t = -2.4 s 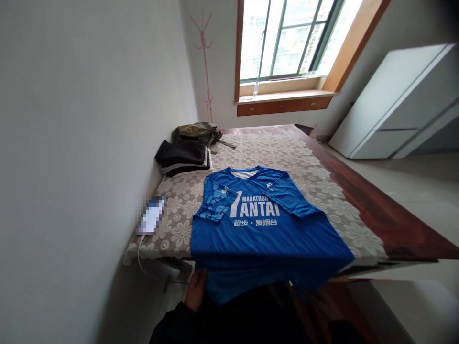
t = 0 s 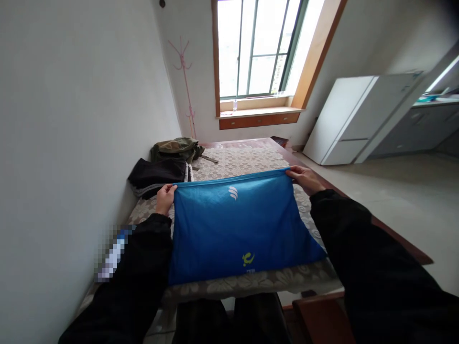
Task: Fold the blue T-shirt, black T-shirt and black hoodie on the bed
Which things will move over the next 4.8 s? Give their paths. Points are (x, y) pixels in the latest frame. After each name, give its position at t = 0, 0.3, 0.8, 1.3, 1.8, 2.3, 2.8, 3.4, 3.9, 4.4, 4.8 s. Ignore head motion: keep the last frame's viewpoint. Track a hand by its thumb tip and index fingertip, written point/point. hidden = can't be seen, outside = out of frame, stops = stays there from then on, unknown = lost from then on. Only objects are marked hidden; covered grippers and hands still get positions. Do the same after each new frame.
left hand: (177, 183)/(176, 187) (185, 186)/(182, 189) (182, 186)/(178, 187) (184, 188)/(181, 188) (186, 194)/(187, 191) (183, 196)/(186, 191) (183, 196)/(187, 191) (192, 196)/(188, 191) (189, 195)/(189, 192) stops
right hand: (281, 170)/(285, 173) (269, 179)/(271, 180) (270, 178)/(270, 178) (274, 183)/(272, 182) (269, 182)/(268, 182) (270, 184)/(266, 181) (268, 184)/(265, 181) stops

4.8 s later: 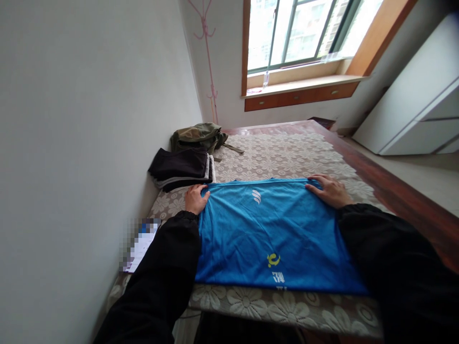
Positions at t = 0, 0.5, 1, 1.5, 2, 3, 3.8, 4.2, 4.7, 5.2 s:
blue T-shirt: (270, 233) (269, 234) (270, 234) (271, 235) (271, 240) (272, 252) (273, 271) (276, 279) (278, 277) (287, 279)
left hand: (208, 192)/(208, 187) (209, 192)/(208, 187) (209, 192)/(208, 187) (209, 219)/(206, 207) (186, 293)/(187, 288) (184, 298)/(181, 297) (178, 311)/(173, 296) (175, 328)/(180, 299) (168, 320)/(173, 306) (165, 266)/(170, 255)
right hand: (307, 184)/(307, 180) (307, 185)/(307, 180) (311, 183)/(311, 176) (363, 242)/(351, 225) (404, 307)/(403, 303) (420, 307)/(416, 305) outside/(429, 331) outside unknown

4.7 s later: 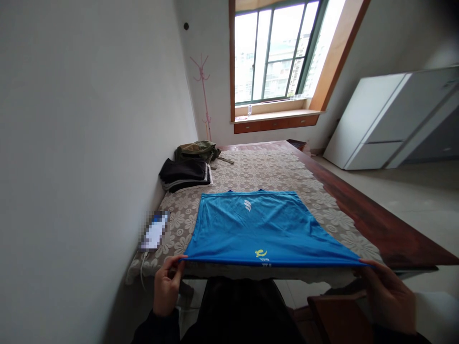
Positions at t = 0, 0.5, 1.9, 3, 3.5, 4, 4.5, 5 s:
blue T-shirt: (258, 231) (262, 224) (254, 214) (254, 219) (253, 222) (257, 235) stops
left hand: (186, 261)/(186, 259) (185, 222)/(185, 222) (203, 225)/(198, 219) (196, 234)/(191, 231) (194, 239)/(189, 238) (191, 248)/(188, 247) (199, 219)/(198, 215) (199, 215)/(198, 214)

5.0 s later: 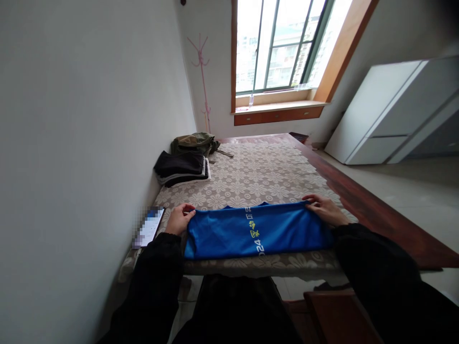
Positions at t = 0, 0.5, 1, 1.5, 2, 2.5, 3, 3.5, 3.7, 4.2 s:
left hand: (195, 212)/(195, 210) (193, 213)/(193, 210) (246, 232)/(246, 215) (247, 234)/(244, 216) (232, 234)/(227, 216) (212, 232)/(208, 216) (211, 233)/(206, 217) (211, 235)/(205, 218) (210, 237)/(203, 219) (208, 242)/(200, 223)
right hand: (306, 205)/(302, 201) (306, 203)/(303, 200) (252, 231)/(244, 214) (251, 233)/(244, 215) (275, 226)/(272, 210) (296, 222)/(296, 208) stops

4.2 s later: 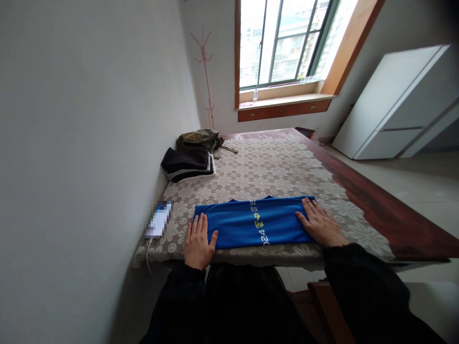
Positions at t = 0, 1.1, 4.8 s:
left hand: (214, 232)/(207, 215) (204, 252)/(205, 235) (203, 262)/(204, 247)
right hand: (300, 215)/(301, 200) (253, 279)/(246, 281) (241, 301)/(248, 309)

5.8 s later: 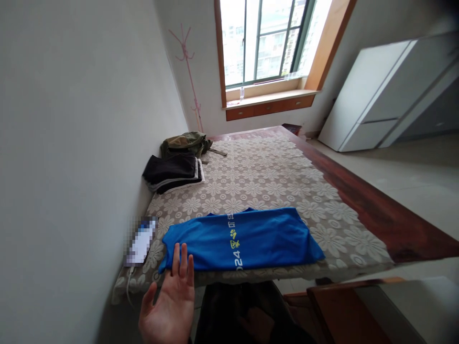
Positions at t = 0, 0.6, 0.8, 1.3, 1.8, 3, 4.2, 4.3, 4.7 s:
blue T-shirt: (237, 239) (237, 240) (241, 237) (266, 241) hidden (274, 237) stops
left hand: (161, 284)/(168, 248) (162, 274)/(172, 247) (187, 264)/(186, 236) (316, 337)/(312, 286) (307, 337)/(300, 308) (292, 332)/(285, 324) (287, 331)/(283, 328) (286, 332)/(284, 330) (290, 310)/(293, 316)
right hand: (235, 319)/(240, 328) (231, 326)/(228, 330) (263, 279)/(248, 268) (278, 238)/(277, 222) unknown

